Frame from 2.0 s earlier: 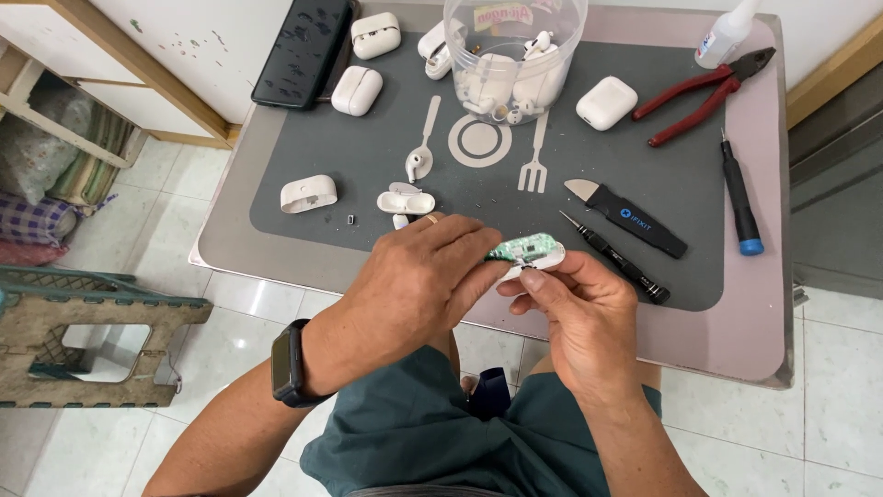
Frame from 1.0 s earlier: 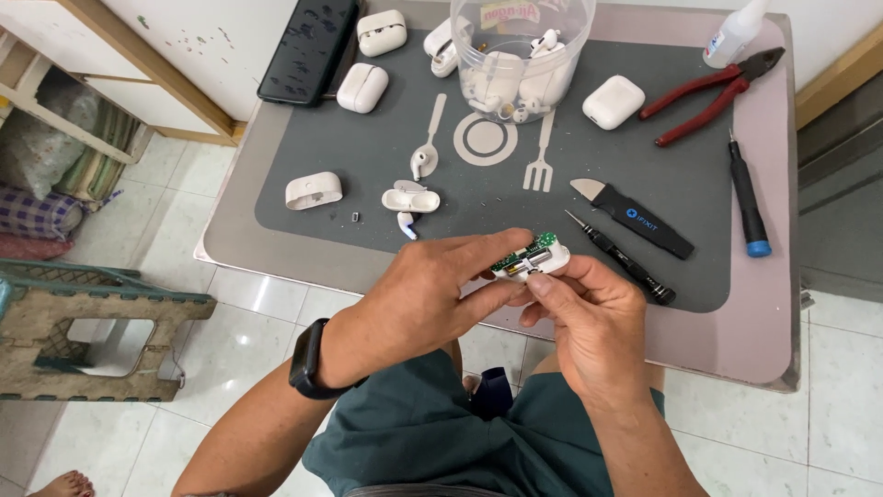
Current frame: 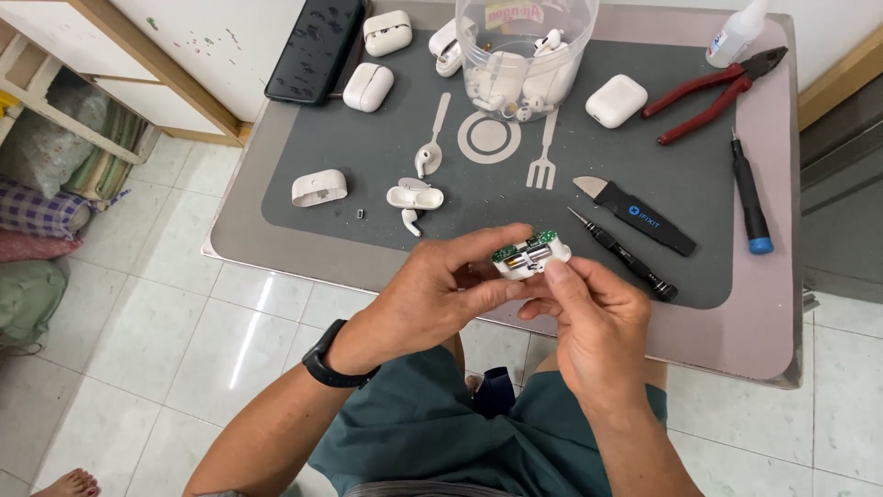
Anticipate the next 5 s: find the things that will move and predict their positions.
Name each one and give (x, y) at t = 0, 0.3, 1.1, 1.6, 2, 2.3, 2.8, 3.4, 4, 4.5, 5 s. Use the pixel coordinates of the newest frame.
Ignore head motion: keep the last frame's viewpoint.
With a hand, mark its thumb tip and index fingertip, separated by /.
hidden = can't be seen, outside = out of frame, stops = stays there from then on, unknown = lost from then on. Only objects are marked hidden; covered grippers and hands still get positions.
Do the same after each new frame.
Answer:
earbud case inner assembly with green circuit board: (531, 255) (526, 259) (504, 278) (497, 271) (494, 277) (495, 283) (500, 288) (507, 273) (543, 259) (556, 260) (545, 261)
left hand: (514, 289)/(531, 229) (508, 280)/(518, 218) (489, 284)/(504, 245) (477, 282)/(489, 248) (478, 290)/(486, 264) (477, 302)/(483, 270) (476, 298)/(490, 277) (476, 251)/(494, 255) (345, 254)/(349, 241) (388, 234)/(413, 229) (408, 225)/(393, 237)
right hand: (555, 265)/(534, 266) (544, 275)/(531, 264) (527, 291)/(524, 276) (523, 293)/(522, 266) (511, 275)/(512, 259) (517, 275)/(515, 266) (513, 317)/(512, 280) (533, 276)/(512, 274) (568, 261)/(548, 277) (584, 266)/(558, 279) (574, 260)/(556, 296)

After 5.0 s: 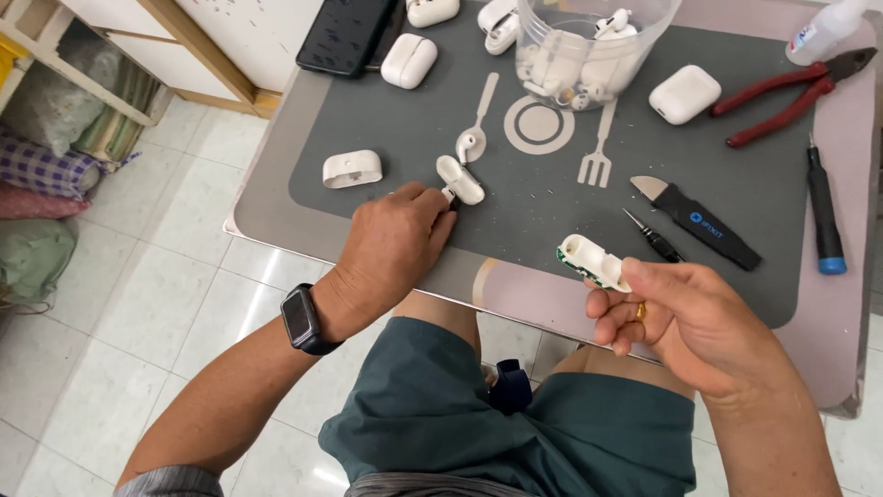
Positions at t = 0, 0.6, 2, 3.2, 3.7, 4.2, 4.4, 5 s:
earbud case inner assembly with green circuit board: (593, 262) (609, 252) (591, 267) (584, 243) (571, 245) (567, 248) (568, 235) (584, 213)
white earbud with blue light: (448, 195) (462, 243) hidden (565, 262) (554, 275) (563, 275) (557, 260) (546, 224)
left hand: (445, 212)/(429, 224) (452, 240)/(449, 245) (580, 253)/(586, 241) (566, 273)/(569, 271) (555, 289)/(565, 291) (565, 294)/(563, 260) (554, 285)/(559, 258) (549, 252)/(549, 201)
right hand: (627, 264)/(601, 300) (645, 252)/(601, 281) (607, 270)/(581, 279) (597, 269)/(571, 266) (569, 286)/(576, 243) (562, 283)/(557, 253) (561, 274)/(562, 239) (593, 271)/(559, 234)

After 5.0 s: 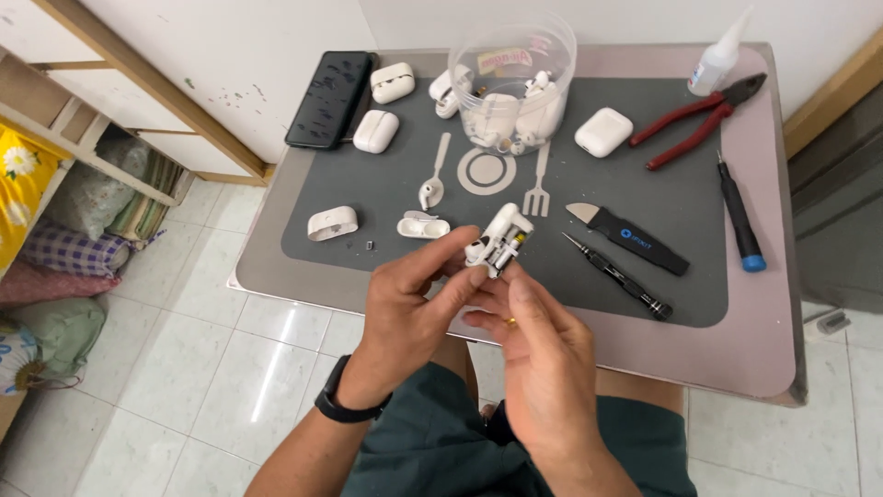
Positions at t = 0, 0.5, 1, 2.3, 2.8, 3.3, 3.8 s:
earbud case inner assembly with green circuit board: (505, 239) (513, 265) (502, 265) (502, 289) stops
white earbud with blue light: (477, 251) (483, 257) (474, 252) (478, 269) (477, 276) (476, 272) (484, 269)
left hand: (480, 273)/(473, 232) (467, 283)/(488, 232) (476, 297)/(466, 231) (477, 297)/(472, 238) (477, 300)/(481, 265) (474, 297)/(476, 253) (481, 307)/(472, 265)
right hand: (517, 286)/(494, 259) (538, 269)/(542, 228) (523, 300)/(535, 232) (523, 301)/(533, 280) (526, 303)/(533, 285) (525, 300)/(529, 283) (530, 299)/(540, 290)

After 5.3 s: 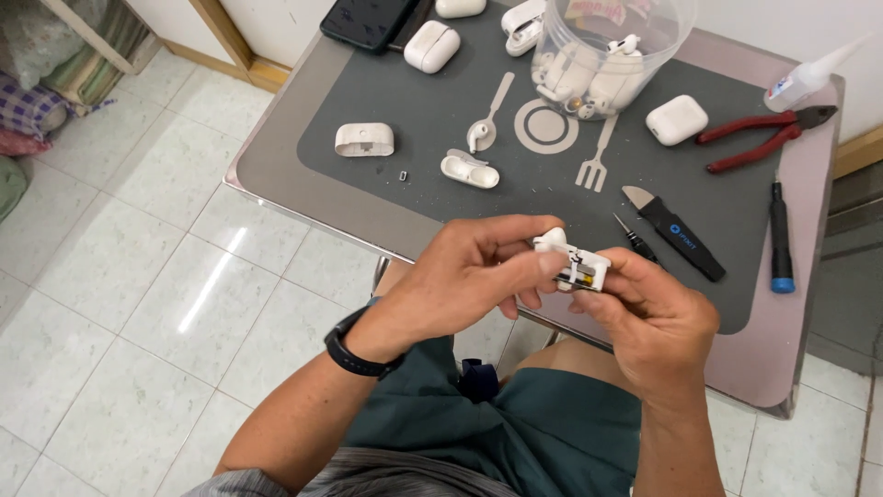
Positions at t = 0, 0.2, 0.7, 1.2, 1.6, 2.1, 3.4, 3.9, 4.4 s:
earbud case inner assembly with green circuit board: (578, 268) (584, 267) (583, 269) (584, 269) (589, 271) (589, 277) (580, 270) (598, 267) (593, 257)
white earbud with blue light: (552, 240) (563, 238) (569, 243) (570, 245) (579, 244) (582, 252) (568, 255) (589, 245) (586, 234)
left hand: (558, 259)/(572, 233) (529, 292)/(559, 207) (559, 295)/(575, 226) (560, 286)/(574, 228) (563, 283)/(582, 232) (563, 283)/(582, 237) (555, 280)/(581, 238) (557, 291)/(584, 215) (568, 281)/(583, 215)
right hand: (579, 291)/(589, 254) (593, 292)/(600, 253) (591, 294)/(601, 255) (573, 299)/(614, 249) (579, 281)/(610, 253) (595, 273)/(616, 258) (594, 264)/(601, 259) (589, 276)/(607, 249) (579, 276)/(599, 249)

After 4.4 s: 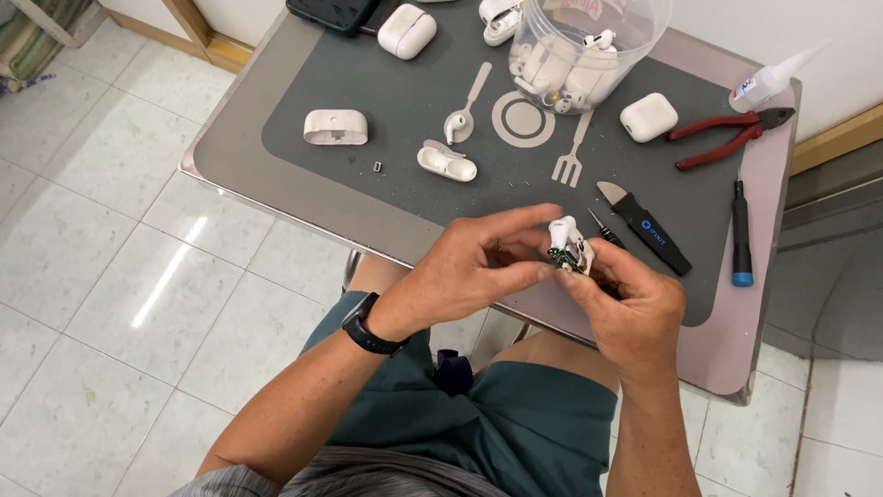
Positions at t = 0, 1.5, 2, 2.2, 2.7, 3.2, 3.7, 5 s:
earbud case inner assembly with green circuit board: (571, 251) (565, 257) (565, 262) (562, 261) (657, 272) (687, 263) (664, 265) (606, 245)
white earbud with blue light: (564, 228) (561, 233) (560, 238) (558, 236) (669, 242) (690, 229) (652, 239) (607, 218)
left hand: (547, 275)/(562, 209) (550, 280)/(563, 225) (546, 272)/(559, 228) (544, 271)/(556, 227) (568, 249)/(574, 192) (668, 258)/(705, 215) (670, 287)/(684, 220) (566, 235)/(587, 194)
right hand: (556, 270)/(576, 243) (556, 268)/(574, 251) (562, 265)/(587, 250) (555, 270)/(582, 255) (642, 304)/(626, 257) (677, 290)/(632, 254) (638, 300)/(598, 273) (583, 265)/(618, 241)

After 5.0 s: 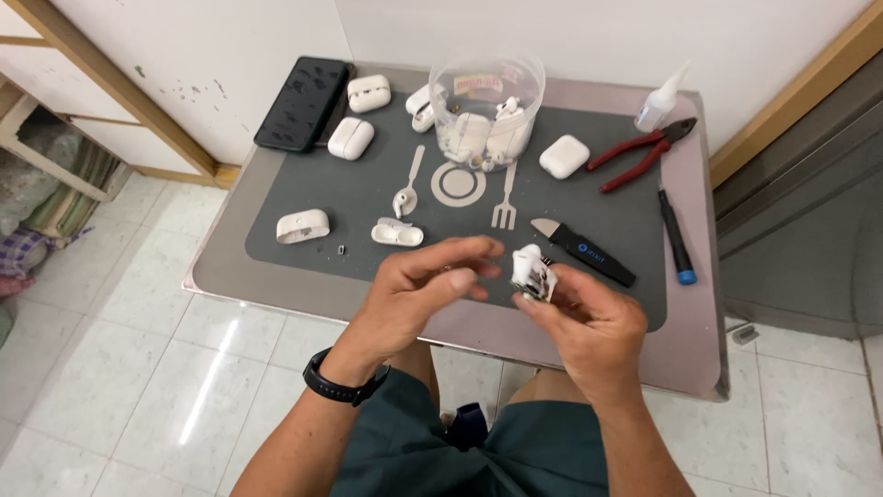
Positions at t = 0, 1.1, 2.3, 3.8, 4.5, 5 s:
earbud case inner assembly with green circuit board: (534, 277) (500, 293) stops
white earbud with blue light: (528, 254) (488, 278) (488, 273) (488, 275) (483, 285) (486, 286)
left hand: (476, 279)/(490, 241) (491, 312)/(489, 263) (493, 301)/(489, 262) (479, 278)/(490, 271) (483, 303)/(490, 276) (488, 306)/(490, 269)
right hand: (520, 299)/(544, 272) (510, 299)/(521, 284) (513, 300)/(515, 278) stops

